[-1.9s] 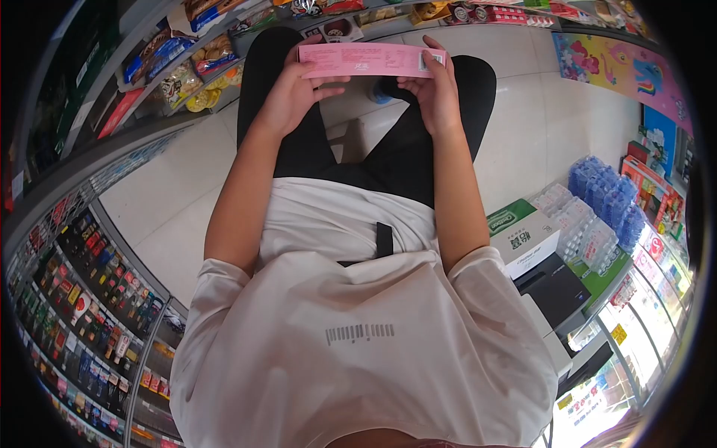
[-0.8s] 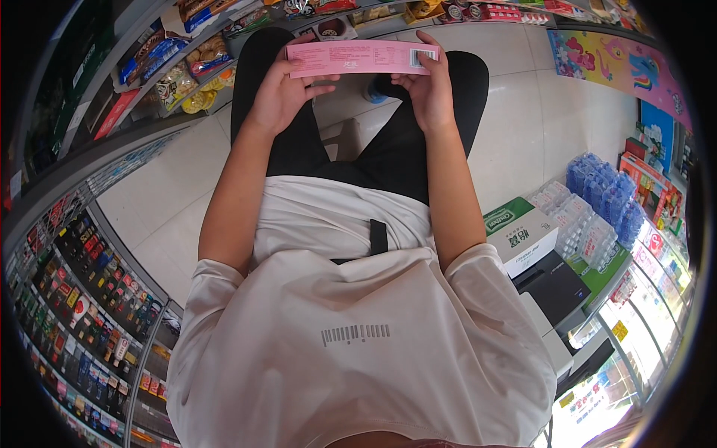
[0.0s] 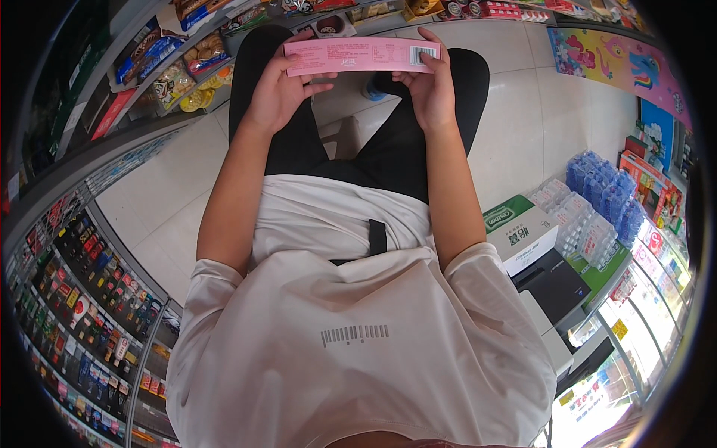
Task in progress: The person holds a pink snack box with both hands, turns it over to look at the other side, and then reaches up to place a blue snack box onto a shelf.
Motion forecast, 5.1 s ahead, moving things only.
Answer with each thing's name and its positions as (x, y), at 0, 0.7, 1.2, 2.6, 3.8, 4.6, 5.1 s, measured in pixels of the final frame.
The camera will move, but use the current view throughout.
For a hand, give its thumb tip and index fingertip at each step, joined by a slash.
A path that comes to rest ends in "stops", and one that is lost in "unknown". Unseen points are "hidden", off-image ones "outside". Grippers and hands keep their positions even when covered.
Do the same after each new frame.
long pink snack box: (362, 54) (363, 55) (363, 55) (365, 56) (360, 54) (355, 48) (348, 49)
left hand: (291, 55)/(314, 36) (292, 56)/(315, 37) (291, 56)/(314, 37) (301, 51)/(312, 30) (314, 61)/(317, 48) (291, 42)/(315, 44) (283, 46)/(307, 45)

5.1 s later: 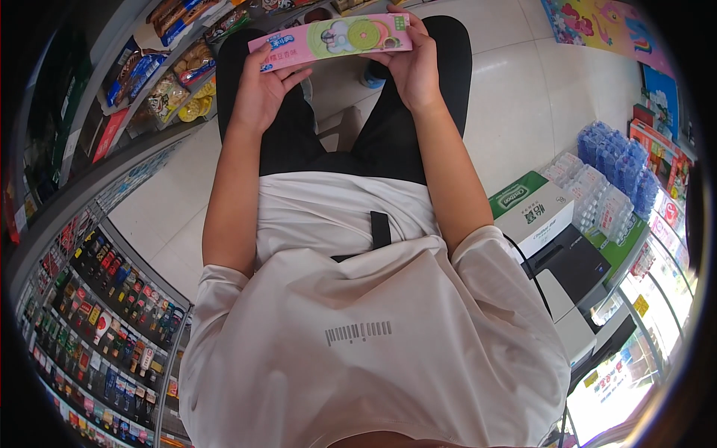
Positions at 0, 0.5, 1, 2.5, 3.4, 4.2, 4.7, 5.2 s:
right hand: (415, 27)/(394, 9) (418, 26)/(394, 10) (402, 33)/(393, 11) (396, 27)/(391, 15) (403, 21)/(393, 20) (409, 21)/(390, 20) stops

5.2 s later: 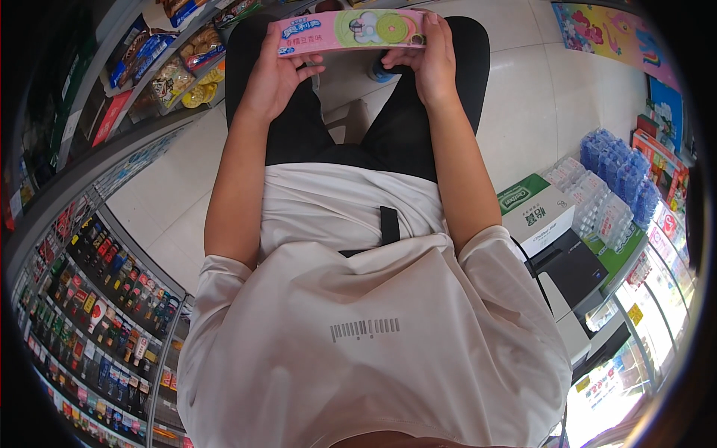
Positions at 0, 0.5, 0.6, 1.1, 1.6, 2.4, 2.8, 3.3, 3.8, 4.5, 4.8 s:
left hand: (271, 25)/(309, 31) (271, 26)/(304, 29) (273, 26)/(306, 28) (272, 27)/(306, 24) (277, 32)/(298, 17) (304, 41)/(302, 16) (305, 44)/(304, 16) (303, 42)/(306, 16) (300, 41)/(307, 18) (302, 41)/(311, 22) (303, 43)/(314, 23)
right hand: (432, 17)/(409, 18) (437, 16)/(408, 15) (435, 17)/(402, 17) (444, 13)/(416, 3) (440, 22)/(421, 2) (419, 28)/(425, 10) (425, 29)/(427, 8) (436, 23)/(423, 2) (443, 24)/(424, 1) (441, 28)/(428, 2) (441, 30)/(430, 3)

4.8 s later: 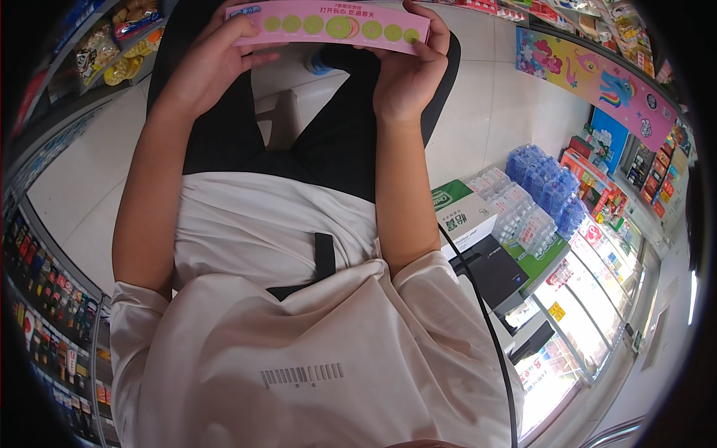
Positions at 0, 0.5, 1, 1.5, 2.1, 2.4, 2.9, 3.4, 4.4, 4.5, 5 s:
long pink snack box: (328, 24) (330, 22) (332, 21) (330, 19) (329, 15) (328, 19) (327, 18) (326, 15) (314, 11) stops
left hand: (250, 21)/outside (251, 20)/outside (255, 18)/outside (258, 17)/outside (245, 11)/outside (247, 5)/outside (255, 6)/outside (270, 25)/outside (255, 26)/outside stops
right hand: (427, 41)/(421, 7) (421, 37)/(420, 7) (408, 31)/(416, 7) (400, 22)/(417, 12) (405, 12)/(408, 1) (425, 20)/(402, 12) (418, 17)/(410, 10) (370, 13)/(417, 6) (338, 9)/outside (336, 10)/outside (337, 19)/outside

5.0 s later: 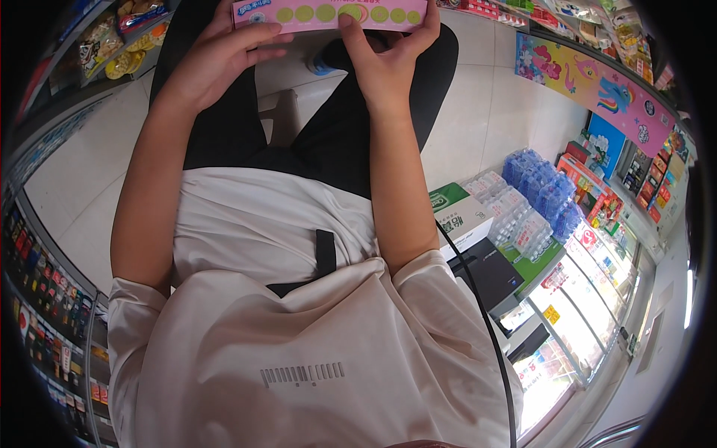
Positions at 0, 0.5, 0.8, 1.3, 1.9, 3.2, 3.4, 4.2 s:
left hand: (270, 23)/outside (270, 23)/outside (267, 22)/outside (267, 25)/outside (270, 25)/outside (265, 28)/outside (262, 26)/outside (253, 26)/outside
right hand: (347, 20)/outside (343, 24)/(426, 1) (344, 21)/outside (348, 14)/(421, 3) (365, 16)/(422, 3) (410, 33)/(427, 9) (412, 32)/(426, 9) (392, 31)/(429, 13)

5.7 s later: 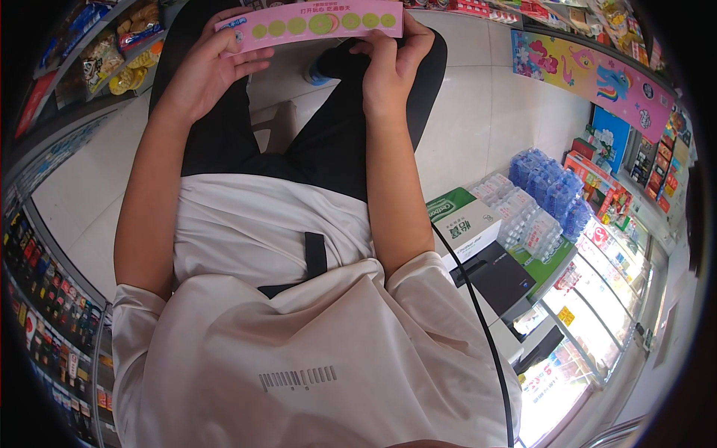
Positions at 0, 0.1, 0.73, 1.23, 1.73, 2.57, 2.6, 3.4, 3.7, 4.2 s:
right hand: (377, 31)/(397, 16) (377, 31)/(396, 16) (409, 30)/(400, 13) (380, 31)/(396, 12) (392, 30)/(398, 12) (384, 33)/(397, 13) (383, 33)/(397, 13) (381, 35)/(397, 13) (384, 32)/(397, 10) (380, 38)/(406, 17)

